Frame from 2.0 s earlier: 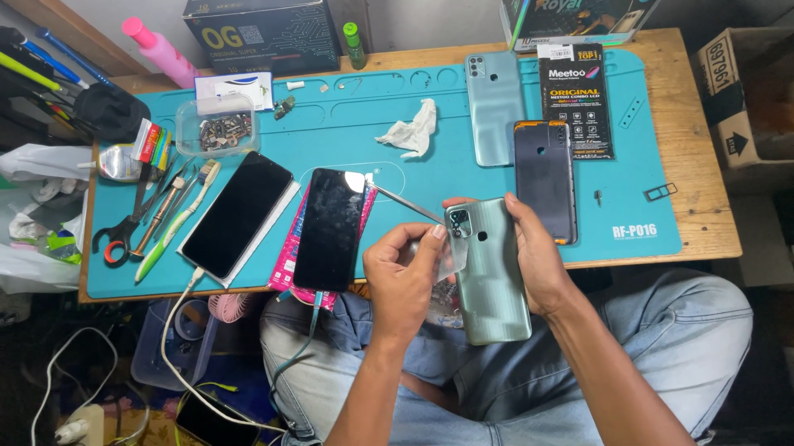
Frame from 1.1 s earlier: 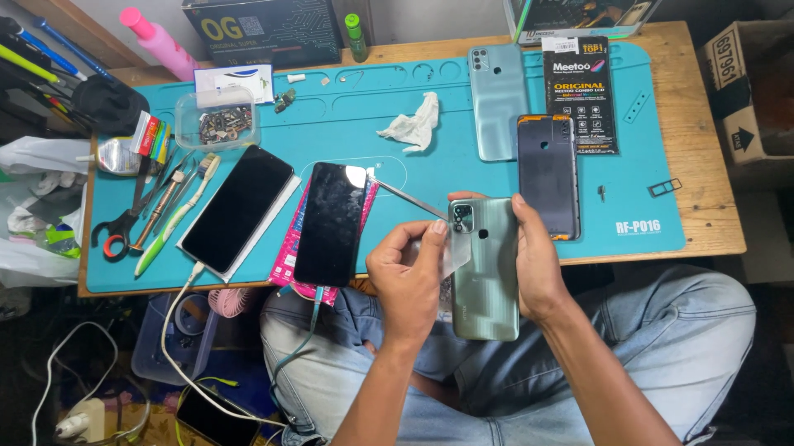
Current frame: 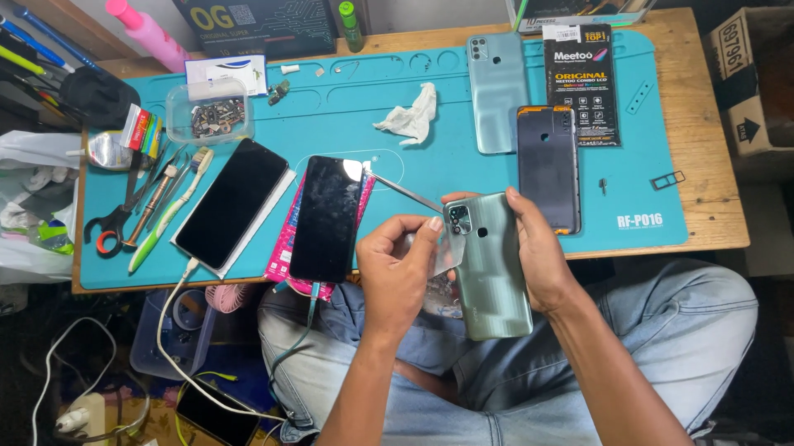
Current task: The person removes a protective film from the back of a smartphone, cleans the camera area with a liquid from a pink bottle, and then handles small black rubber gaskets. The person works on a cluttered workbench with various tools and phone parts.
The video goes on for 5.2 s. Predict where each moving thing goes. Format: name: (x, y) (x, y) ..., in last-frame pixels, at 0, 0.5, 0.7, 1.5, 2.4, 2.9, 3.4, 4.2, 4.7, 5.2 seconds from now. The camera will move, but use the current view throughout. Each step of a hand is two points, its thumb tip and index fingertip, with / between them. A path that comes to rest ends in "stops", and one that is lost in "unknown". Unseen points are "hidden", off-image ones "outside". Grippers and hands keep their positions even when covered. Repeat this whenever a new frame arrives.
green phone back cover: (489, 266) (489, 265) (487, 264) (487, 265) (497, 258) (488, 247) (472, 235) (515, 241) (506, 240) (494, 239)
clear plastic sheet: (444, 247) (445, 255) (444, 254) (445, 247) (441, 236) (437, 209) (415, 195) hidden hidden (438, 199)
pink bottle: (151, 38) (151, 38) (151, 38) (151, 38) (151, 38) (146, 29) (265, 111) (561, 247) (549, 226) (544, 228)
pink bottle cap: (117, 6) (117, 6) (117, 6) (117, 6) (117, 6) (122, 3) (197, 104) (603, 277) (557, 218) (351, 121)
small camera lens cover with black rings: (459, 219) (464, 217) (462, 216) (461, 214) (475, 200) (485, 181) (463, 168) (502, 175) (503, 173) (487, 175)
left hand: (443, 222)/(447, 232) (447, 228)/(452, 233) (445, 228)/(451, 234) (438, 222)/(443, 224) (396, 213)/(384, 197) (164, 35)/outside (268, 119)/(232, 86) (659, 313)/(597, 243) (569, 219)/(526, 234) (357, 130)/(340, 97)
right hand: (505, 192)/(443, 197) (510, 185)/(446, 188) (513, 187)/(452, 186) (514, 188)/(454, 186) (524, 177)/(466, 174) (494, 205)/(468, 196) (517, 194)/(488, 167) (559, 249)/(531, 219) (550, 210)/(561, 218) (557, 199)/(553, 210)

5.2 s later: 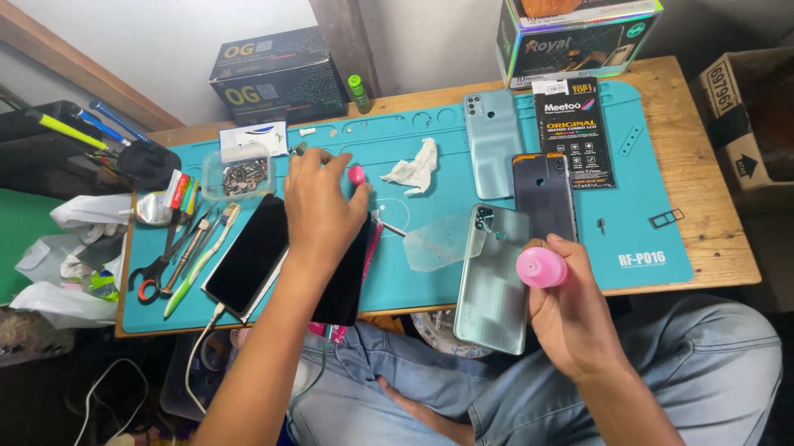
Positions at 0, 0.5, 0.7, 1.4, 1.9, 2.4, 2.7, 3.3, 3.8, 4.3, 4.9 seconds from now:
green phone back cover: (494, 280) (501, 296) (518, 309) (526, 318) (524, 319) (525, 316) (525, 317) (509, 319) (491, 328) (492, 311) (490, 302)
clear plastic sheet: (439, 243) (445, 279) (448, 297) (453, 320) (453, 320) (454, 315) (456, 311) (454, 307) (444, 313) (447, 304) (449, 292)
pink bottle: (542, 268) (460, 256) (407, 245) (440, 273) (436, 270) (438, 261) (423, 189) (431, 193) stops
small camera lens cover with black rings: (484, 219) (474, 232) (480, 250) (480, 261) (477, 262) (479, 259) (485, 261) (476, 261) (465, 267) (463, 256) (464, 251)
left hand: (363, 184)/(348, 156) (474, 276)/(467, 228) (429, 266)/(417, 233) (422, 278)/(455, 266) (416, 277)/(455, 266) (437, 282)/(459, 251) (437, 207)/(426, 178) (449, 278)/(461, 288) (439, 285)/(450, 293) (444, 268)/(451, 282) (447, 260)/(451, 272)
right hand: (552, 240)/(549, 251) (515, 265)/(528, 204) (516, 288)/(526, 221) (519, 296)/(520, 229) (516, 297)/(519, 228) (517, 294)/(521, 226) (522, 298)/(528, 231) (505, 298)/(515, 232) (489, 303)/(500, 248) (478, 287)/(487, 229) (473, 278)/(487, 216)

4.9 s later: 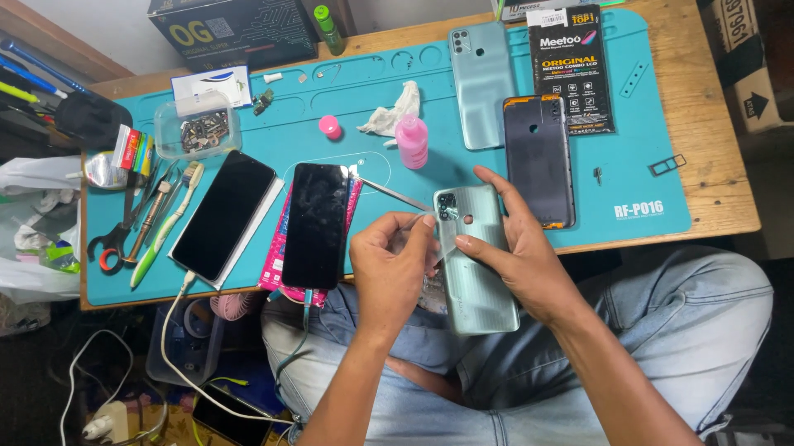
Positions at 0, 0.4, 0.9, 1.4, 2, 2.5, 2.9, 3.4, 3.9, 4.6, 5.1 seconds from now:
green phone back cover: (476, 260) (473, 262) (468, 264) (469, 265) (471, 269) (476, 262) (478, 262) (482, 269) (493, 276) (541, 204) (531, 202)
clear plastic sheet: (433, 251) (431, 252) (429, 253) (432, 252) (432, 256) (429, 245) (429, 245) (426, 248) (417, 261) (481, 277) (467, 283)
small camera lens cover with black rings: (448, 207) (444, 210) (442, 211) (446, 210) (442, 214) (446, 214) (445, 219) (441, 227) (440, 237) (476, 225) (470, 234)
left hand: (430, 217)/(435, 230) (426, 218)/(432, 232) (426, 215)/(429, 235) (423, 217)/(429, 233) (426, 217)/(429, 234) (421, 219)/(425, 233) (422, 218)/(425, 231) (423, 218)/(422, 238) (423, 230)/(428, 232) (461, 237)/(463, 241) (453, 239)/(456, 263)
right hand: (458, 236)/(473, 168) (455, 241)/(468, 173) (453, 244)/(466, 176) (454, 247)/(471, 175) (454, 250)/(466, 180) (458, 248)/(471, 167) (457, 249)/(464, 171) (457, 256)/(457, 177) (466, 254)/(460, 175) (589, 184)/(510, 169) (577, 180)/(494, 180)

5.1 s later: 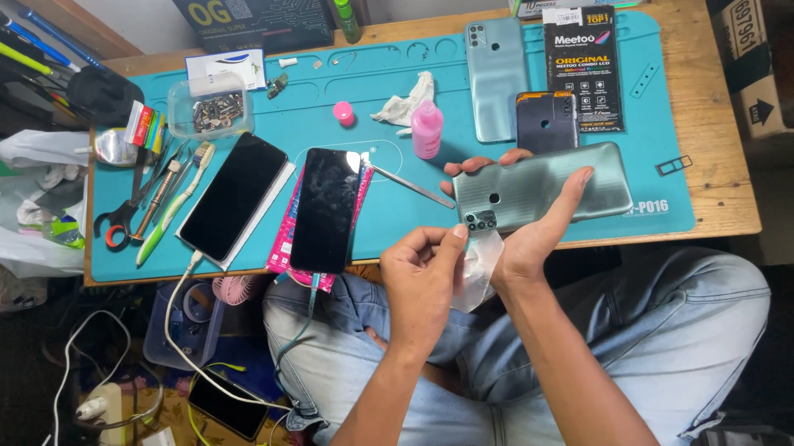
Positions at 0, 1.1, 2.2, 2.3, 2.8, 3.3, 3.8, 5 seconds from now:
green phone back cover: (543, 190) (532, 174) (706, 163) (693, 161) (667, 154) stops
clear plastic sheet: (474, 270) (460, 252) (450, 260) (457, 259) (471, 252) (482, 257) (474, 259) (445, 213)
small camera lens cover with black rings: (480, 221) (480, 212) (465, 225) (471, 223) (490, 220) (500, 225) (496, 229) (505, 231)
left hand: (462, 226)/(464, 250) (450, 202)/(451, 223) (439, 224)/(442, 240) (444, 222)/(446, 239) (461, 214)/(461, 230) (472, 218)/(469, 234) (463, 223)/(463, 237) (494, 224)/(497, 230)
right hand: (589, 170)/(506, 169) (567, 151)/(485, 146) (709, 144)/(726, 144) (692, 143)/(746, 118) (661, 141)/(709, 113) (540, 221)/(531, 221) (514, 231)/(512, 233) (508, 234)/(510, 236)

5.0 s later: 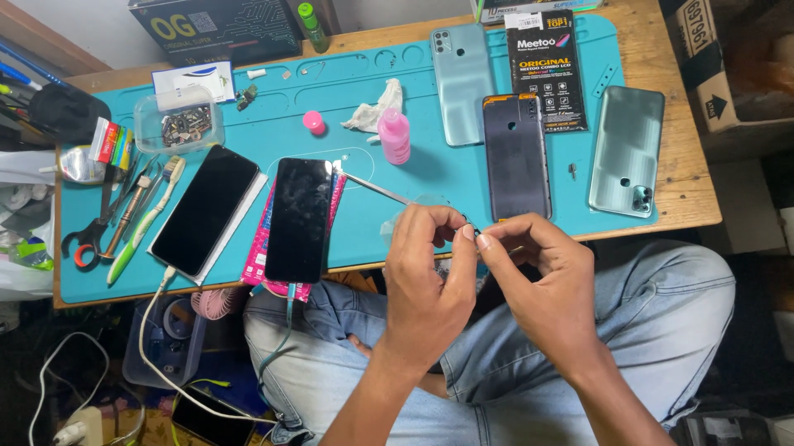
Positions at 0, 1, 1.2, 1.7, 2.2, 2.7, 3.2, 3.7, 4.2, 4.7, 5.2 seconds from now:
small camera lens cover with black rings: (475, 233) (483, 245) (484, 245) (496, 240) (497, 243) (492, 242) (467, 242) (462, 242) (458, 242) (457, 250) (452, 265)
left hand: (463, 226)/(466, 233) (477, 245)/(477, 248) (476, 244)/(477, 249) (462, 245)/(461, 246) (438, 235)/(443, 225) (433, 244)/(435, 238) (447, 246)/(454, 252) (445, 244)/(452, 256) (441, 243)/(448, 250) (442, 252)/(445, 250) (448, 263)/(446, 262)
right hand: (480, 236)/(482, 237) (484, 234)/(477, 225) (483, 234)/(475, 225) (504, 231)/(489, 223) (510, 232)/(495, 223) (507, 232)/(491, 222) (481, 229)/(481, 227) (483, 233)/(473, 230) (468, 248)/(464, 225) (474, 249)/(469, 247) (495, 238)/(490, 235)

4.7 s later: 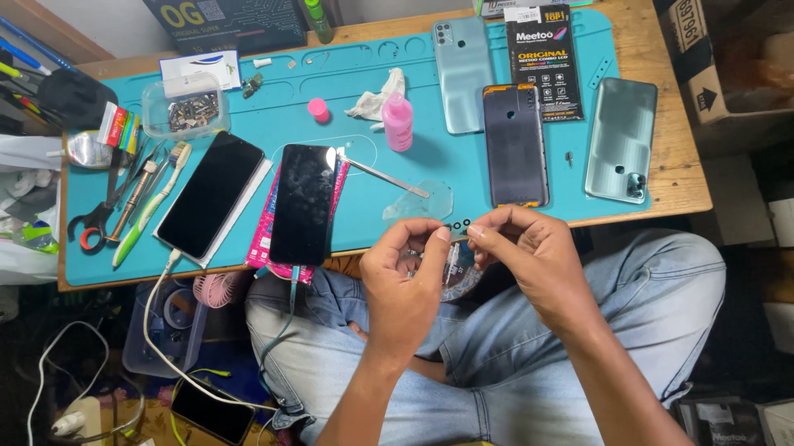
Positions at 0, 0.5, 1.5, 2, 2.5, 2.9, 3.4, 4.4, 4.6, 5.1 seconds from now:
small camera lens cover with black rings: (457, 230) (452, 240) (427, 220) (434, 191) (445, 178) (456, 173) (449, 189) (433, 220) (441, 226) (457, 219)
purple phone back cover with dark inside: (515, 145) (515, 145) (556, 153) (518, 202) (509, 214) (508, 211) (482, 211) (530, 130) stops
left hand: (442, 231)/(446, 229) (448, 239)/(447, 236) (418, 229)/(420, 227) (423, 185)/(429, 177) (438, 169)/(441, 164) (416, 171)/(427, 149) (413, 176)/(441, 162) (400, 212)/(428, 185) (409, 216)/(431, 187) (449, 231)/(455, 226)
right hand: (473, 230)/(468, 229) (493, 219)/(489, 218) (587, 168)/(536, 160) (563, 202)/(488, 206) (549, 207)/(471, 216) (555, 204)/(474, 212) (522, 259)/(472, 191) (493, 176)/(509, 140) (448, 226)/(442, 208) (467, 216)/(469, 206)

